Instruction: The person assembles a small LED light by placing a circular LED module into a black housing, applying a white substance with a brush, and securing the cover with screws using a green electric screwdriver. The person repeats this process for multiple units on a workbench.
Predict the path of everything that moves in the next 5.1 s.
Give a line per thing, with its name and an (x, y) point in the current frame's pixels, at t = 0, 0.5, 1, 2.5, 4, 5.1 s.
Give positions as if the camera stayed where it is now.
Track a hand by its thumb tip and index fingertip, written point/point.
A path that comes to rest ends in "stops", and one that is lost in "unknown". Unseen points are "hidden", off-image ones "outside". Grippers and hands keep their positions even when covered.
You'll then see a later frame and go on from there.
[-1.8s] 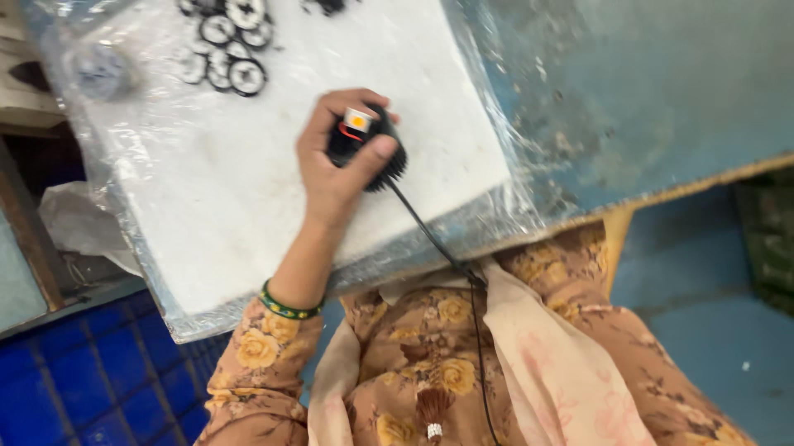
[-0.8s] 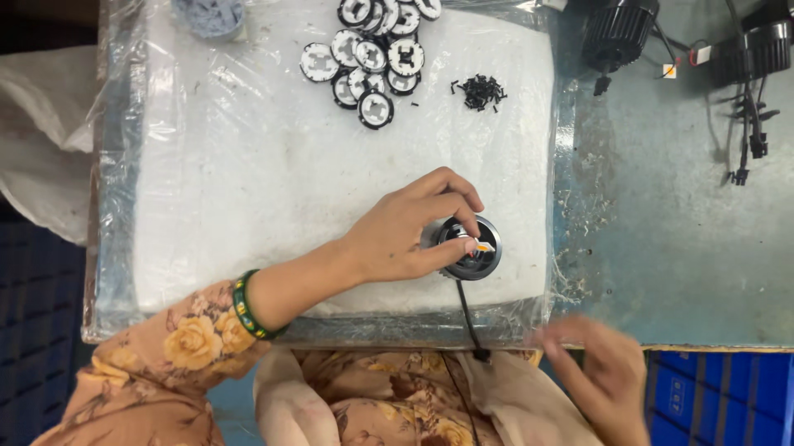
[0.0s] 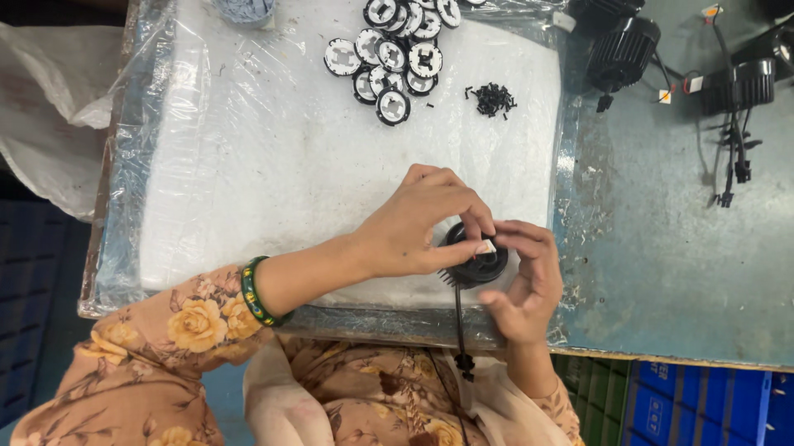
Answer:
black finned LED housing with cable: (474, 254) (472, 269) stops
round black and white LED holder: (392, 107) (392, 107) (392, 107) (486, 282) (481, 279) (483, 271)
left hand: (478, 254)/(486, 233) (485, 279)/(482, 256) (478, 279)/(470, 248) (467, 279)/(476, 257) (462, 286)/(467, 258) (466, 280)/(475, 249)
right hand: (468, 284)/(497, 234) (497, 274)/(490, 270) (498, 280)/(486, 277) (489, 280)/(500, 258) (488, 285)/(521, 277) (492, 273)/(518, 263)

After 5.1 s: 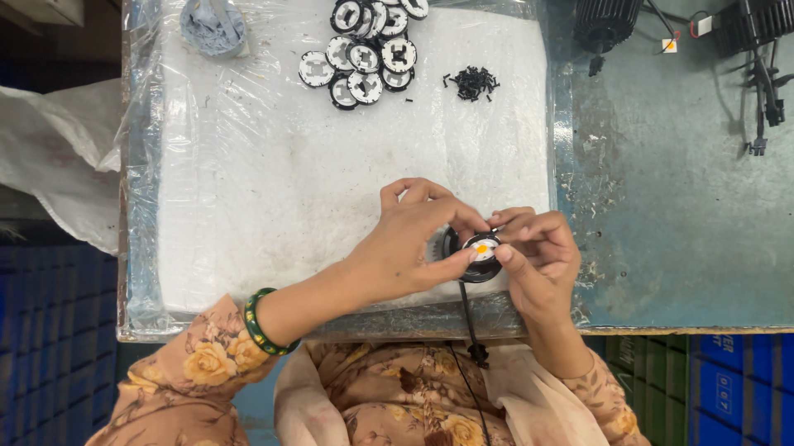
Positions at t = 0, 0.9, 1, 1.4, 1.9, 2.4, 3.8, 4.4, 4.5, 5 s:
black finned LED housing with cable: (473, 253) (471, 250) (472, 249) (474, 251) (480, 246) (499, 246) (506, 242) stops
round black and white LED holder: (481, 249) (482, 247) (483, 244) (485, 258) (495, 264) (518, 258) stops
thin paste applicator stick: (207, 12) hidden hidden hidden hidden hidden (183, 9) (189, 6) outside (165, 8)
left hand: (469, 261)/(475, 229) (476, 257)/(474, 240) (475, 259)/(473, 237) (473, 277)/(465, 256) (482, 280)/(477, 261) (501, 278)/(502, 256) (512, 270)/(513, 251) stops
right hand: (499, 252)/(525, 238) (497, 254)/(490, 246) (500, 251)/(494, 243) (506, 264)/(495, 258) (527, 266)/(511, 257) (444, 91)/(450, 84) outside outside outside outside

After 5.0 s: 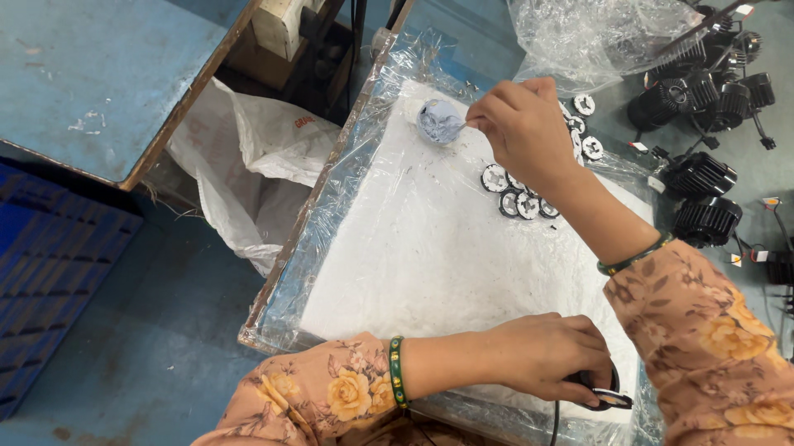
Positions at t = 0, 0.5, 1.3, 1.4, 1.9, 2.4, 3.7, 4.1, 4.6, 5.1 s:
round black and white LED holder: (610, 398) (610, 398) (592, 410) (590, 413) (593, 420) (600, 423) stops
thin paste applicator stick: (462, 125) (456, 127) (666, 319) (673, 367) (600, 424) (604, 444) outside outside outside (652, 348)
left hand: (593, 409)/(593, 390) (593, 409)/(593, 390) (571, 412)/(577, 397) (567, 413)/(575, 401) (561, 410)/(574, 407) (572, 420)/(578, 413) stops
right hand: (478, 120)/(477, 117) (473, 120)/(475, 118) (695, 314)/(690, 312) (696, 363)/(694, 361) (643, 440)/(651, 435) outside outside outside outside (686, 324)/(686, 321)

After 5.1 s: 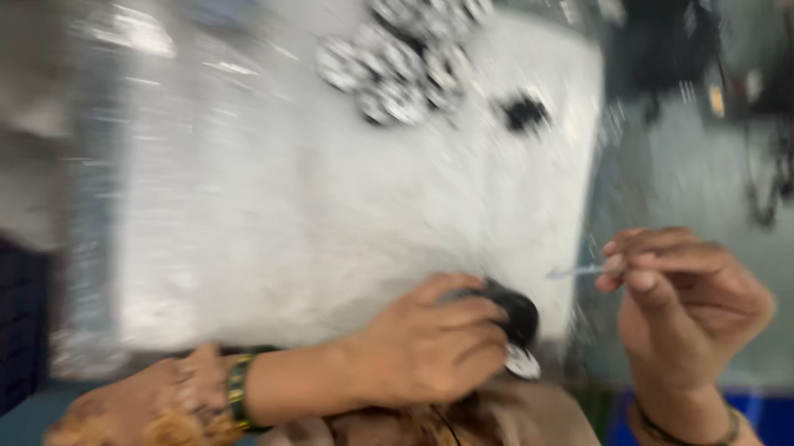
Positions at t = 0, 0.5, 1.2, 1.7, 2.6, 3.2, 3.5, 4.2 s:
black finned LED housing with cable: (502, 317) (525, 288) (500, 308) (479, 300) (487, 307) (488, 309) (488, 306) (478, 300)
round black and white LED holder: (521, 362) (517, 351) (512, 338) (488, 308) (495, 304) stops
thin paste applicator stick: (577, 270) outside hidden hidden hidden hidden hidden hidden
left hand: (487, 360)/(491, 350) (508, 314)/(517, 308) (489, 342)/(489, 328) (476, 321)/(470, 300) (480, 323)/(487, 287) (473, 347)/(490, 304) (471, 348)/(485, 310) (465, 348)/(488, 313)
right hand: (622, 233)/(625, 226) outside (563, 240)/(562, 214) (513, 315)/(532, 286) (499, 318)/(516, 291) (503, 319)/(507, 290) (502, 317)/(504, 291) (466, 394)/(472, 393)

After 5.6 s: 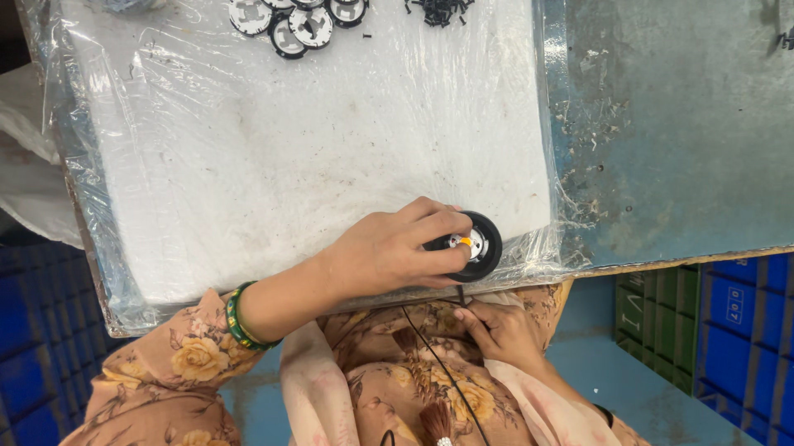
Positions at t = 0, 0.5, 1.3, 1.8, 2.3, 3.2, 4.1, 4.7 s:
black finned LED housing with cable: (469, 247) (474, 253) (474, 252) (481, 259) (484, 261) (475, 284) (472, 288) (484, 292)
round black and white LED holder: (468, 243) (470, 252) (471, 251) (475, 256) (477, 256) (476, 279) (474, 288) hidden
left hand: (451, 282)/(457, 258) (453, 290)/(457, 272) (461, 296)/(463, 257) (468, 311)/(467, 256) (467, 313)/(480, 254) (457, 302)/(465, 294) (463, 314)/(467, 294) (450, 307)/(459, 297)
right hand: (462, 312)/(473, 322) (472, 315)/(481, 320) (473, 304)/(456, 306) (471, 303)/(459, 307) (473, 305)/(462, 309) (470, 310)/(469, 328) (445, 321)/(485, 248) (455, 313)/(485, 251)

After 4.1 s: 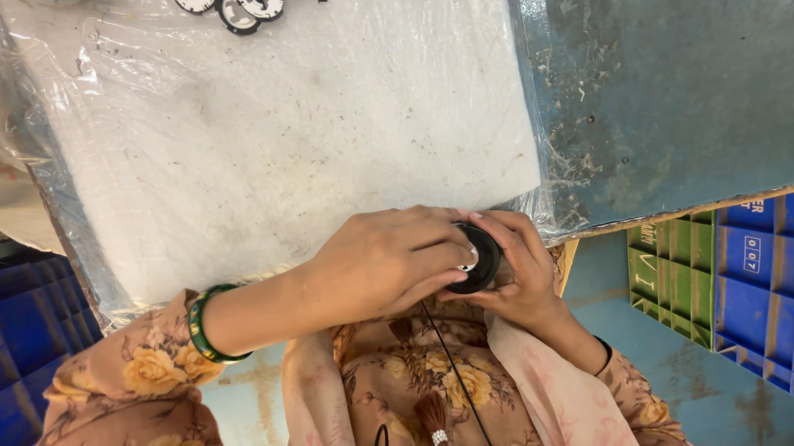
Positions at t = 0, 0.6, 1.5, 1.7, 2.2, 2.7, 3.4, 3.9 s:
black finned LED housing with cable: (466, 258) (479, 261) (481, 254) (474, 202) (471, 195) (473, 199) (470, 200) (454, 205)
round black and white LED holder: (465, 256) hidden hidden hidden hidden hidden hidden (446, 201)
left hand: (456, 284)/(459, 263) (444, 279)/(453, 268) (437, 277)/(456, 267) (421, 223)/(439, 209) (424, 214)/(438, 204) (422, 231)/(434, 215) (428, 229)/(429, 214) (417, 239)/(424, 227)
right hand: (444, 295)/(478, 216) (453, 286)/(478, 219) (453, 267)/(470, 201) (449, 248)/(465, 176) (462, 225)/(455, 165) (464, 223)/(453, 163) (463, 228)/(449, 159) (454, 229)/(451, 165)

